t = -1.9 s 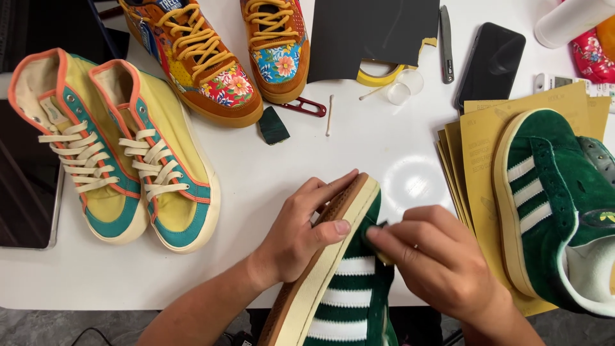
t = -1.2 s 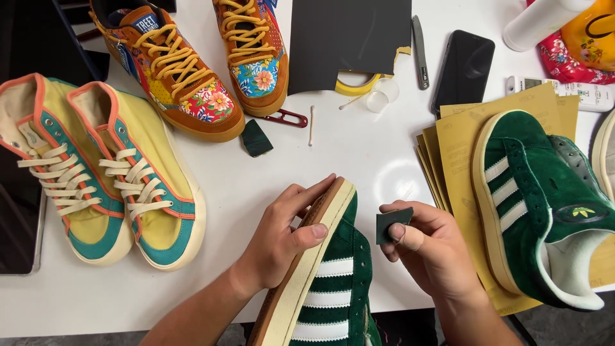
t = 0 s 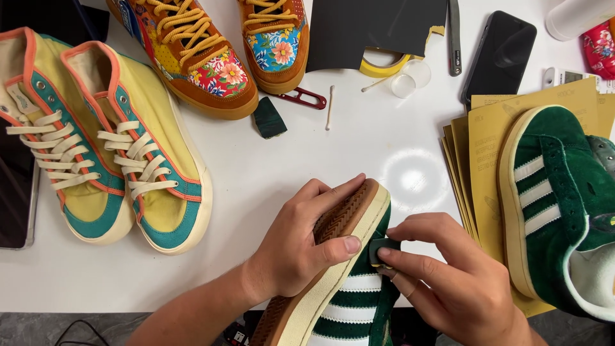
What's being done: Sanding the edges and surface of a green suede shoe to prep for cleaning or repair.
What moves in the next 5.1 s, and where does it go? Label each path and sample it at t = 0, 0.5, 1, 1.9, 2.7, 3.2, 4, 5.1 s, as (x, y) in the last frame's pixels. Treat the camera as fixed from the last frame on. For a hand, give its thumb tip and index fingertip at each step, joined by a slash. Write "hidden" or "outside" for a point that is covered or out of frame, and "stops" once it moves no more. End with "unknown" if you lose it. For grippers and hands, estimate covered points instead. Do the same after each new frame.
green suede sneaker with white stripes: (336, 288) (339, 291) (338, 291) (313, 300) (314, 298) (304, 298) (300, 307) (299, 311)
small folded piece of sandpaper: (382, 253) (377, 270) (403, 259) (378, 254) (377, 255) hidden hidden (383, 278)
left hand: (353, 245)/(355, 175) (358, 254)/(360, 179) (350, 248)/(361, 178) (351, 248)/(379, 209) (349, 247)/(376, 212) (344, 249)/(376, 213) (347, 256)/(374, 218) (349, 256)/(372, 218)
right hand: (388, 268)/(386, 245) (390, 281)/(387, 260) (408, 268)/(402, 243) (394, 277)/(386, 252) (384, 262)/(381, 244) (377, 282)/(375, 266) (364, 294)/(357, 277) (404, 295)/(390, 274)

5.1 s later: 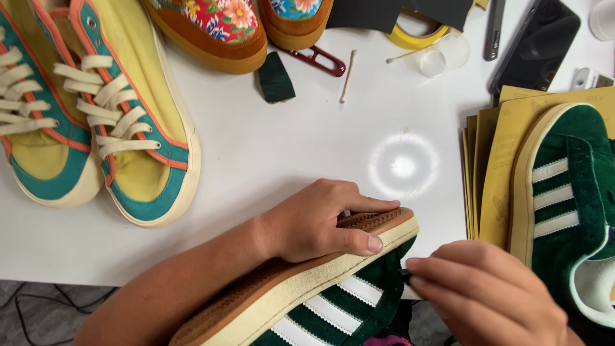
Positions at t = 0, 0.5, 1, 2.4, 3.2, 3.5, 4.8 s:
green suede sneaker with white stripes: (309, 300) (343, 288) (339, 287) (335, 291) (314, 296) (318, 296) (393, 259)
small folded piece of sandpaper: (406, 275) (411, 261) (392, 268) (406, 253) (399, 257) (408, 266) (437, 226)
left hand: (376, 250)/(394, 207) (395, 239)/(397, 193) (396, 239)/(392, 193) (395, 238)/(399, 197) (388, 250)/(398, 205) (387, 249)/(395, 200) (381, 235)/(378, 104)
right hand: (425, 294)/(416, 272) (415, 278)/(415, 252) (406, 283)/(402, 264) (408, 287)/(405, 265) (391, 288)/(391, 274) (407, 295)/(400, 278) (437, 234)/(426, 225)

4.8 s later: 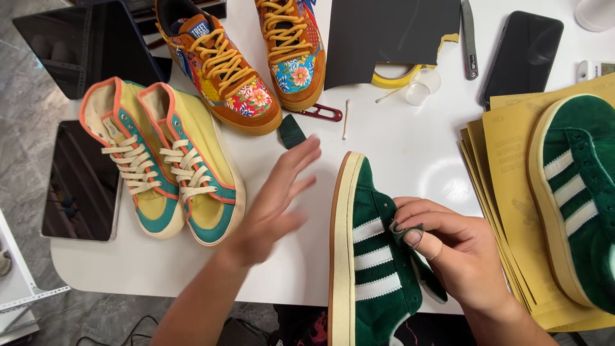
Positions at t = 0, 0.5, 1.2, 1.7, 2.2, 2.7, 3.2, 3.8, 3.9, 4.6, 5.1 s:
green suede sneaker with white stripes: (373, 264) (364, 256) (360, 254) (362, 250) (369, 251) (367, 252) (363, 252) (354, 241) (348, 227) (336, 221) (336, 225)
small folded piece of sandpaper: (408, 233) (380, 216) (354, 226) (361, 225) (390, 205) (365, 218) (366, 227) (419, 218) (455, 213) (337, 275) (338, 290)
left hand: (300, 226)/(317, 147) (338, 211)/(333, 148) (334, 218)/(329, 149) (332, 216)/(327, 151) (328, 213)/(326, 151) (333, 217)/(325, 151) (331, 215)/(323, 152) (294, 216)/(287, 154) (277, 217)/(260, 155) (325, 309)/(237, 239) (325, 319)/(232, 247)
right hand: (410, 239)/(400, 233) (392, 236)/(386, 212) (375, 233)/(363, 210) (377, 235)/(368, 210) (398, 226)/(388, 202) (376, 234)/(371, 208) (373, 241)/(374, 221) (426, 226)/(421, 207) (460, 218)/(458, 206) (343, 271)/(341, 260) (344, 287)/(339, 277)

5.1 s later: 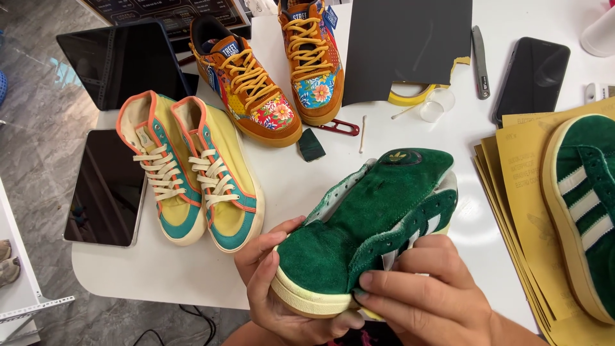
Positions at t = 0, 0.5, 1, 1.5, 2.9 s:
small folded piece of sandpaper: (365, 302) (379, 303) (372, 308) (380, 308) (396, 304)
left hand: (354, 329)/(261, 253) (361, 336)/(270, 266) (366, 336)/(270, 271) (363, 342)/(262, 273) (354, 337)/(253, 279)
right hand: (370, 299)/(367, 287) (376, 300)/(377, 289) (372, 311)/(374, 297) (381, 308)/(378, 295) (397, 314)/(394, 294)

